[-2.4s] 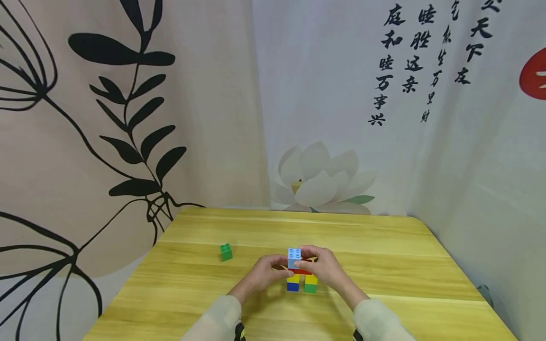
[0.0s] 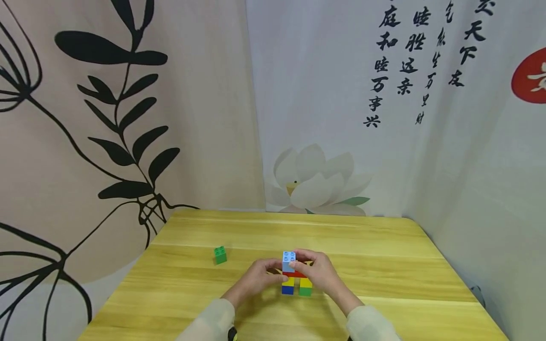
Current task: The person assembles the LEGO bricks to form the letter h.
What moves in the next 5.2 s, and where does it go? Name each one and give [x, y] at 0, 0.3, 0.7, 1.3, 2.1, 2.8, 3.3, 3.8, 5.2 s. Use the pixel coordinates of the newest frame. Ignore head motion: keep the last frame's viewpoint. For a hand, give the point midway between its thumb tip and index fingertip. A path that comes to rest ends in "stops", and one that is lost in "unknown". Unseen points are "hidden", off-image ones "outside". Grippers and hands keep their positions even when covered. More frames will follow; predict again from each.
left hand: [284, 271] [284, 272] [283, 274] [282, 274] [279, 274] [265, 260] [255, 251] [236, 242] [211, 251]

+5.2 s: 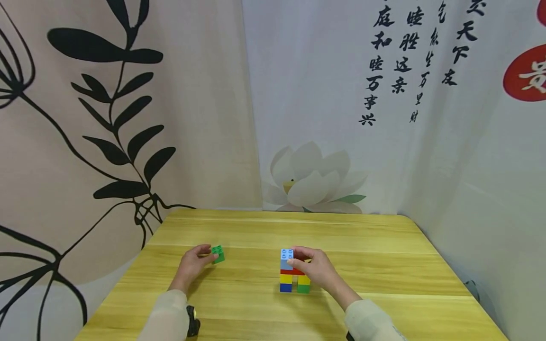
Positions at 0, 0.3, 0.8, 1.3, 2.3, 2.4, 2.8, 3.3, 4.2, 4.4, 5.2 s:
green square LEGO brick: [218, 254] [218, 254] [218, 254] [218, 254] [227, 242] [229, 241] [239, 239] [249, 236] [268, 235] [272, 236] [282, 241]
left hand: [209, 250] [209, 250] [210, 251] [210, 252] [219, 239] [222, 238] [231, 236] [241, 232] [261, 231] [265, 232] [275, 238]

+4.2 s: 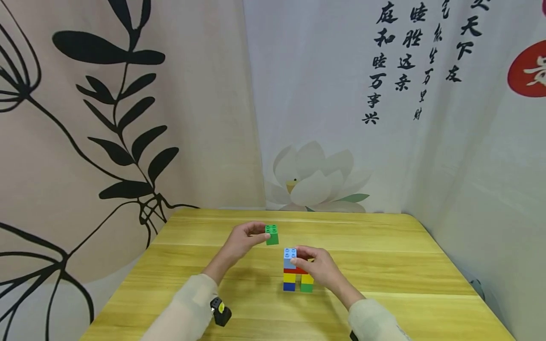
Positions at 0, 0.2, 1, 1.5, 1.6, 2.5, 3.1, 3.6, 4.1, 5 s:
green square LEGO brick: [271, 234] [276, 235] [286, 240] [289, 244] [289, 245] stops
left hand: [264, 231] [268, 231] [278, 237] [282, 241] stops

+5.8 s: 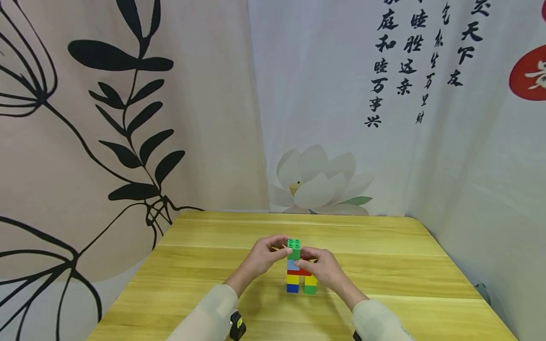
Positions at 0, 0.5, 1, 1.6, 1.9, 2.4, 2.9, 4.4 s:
green square LEGO brick: [294, 249] [294, 249] [294, 249] [294, 249] [294, 249] [294, 249] [294, 248] [290, 238]
right hand: [289, 255] [289, 256] [290, 256] [298, 257] [304, 262] [309, 269] [309, 272] [305, 273]

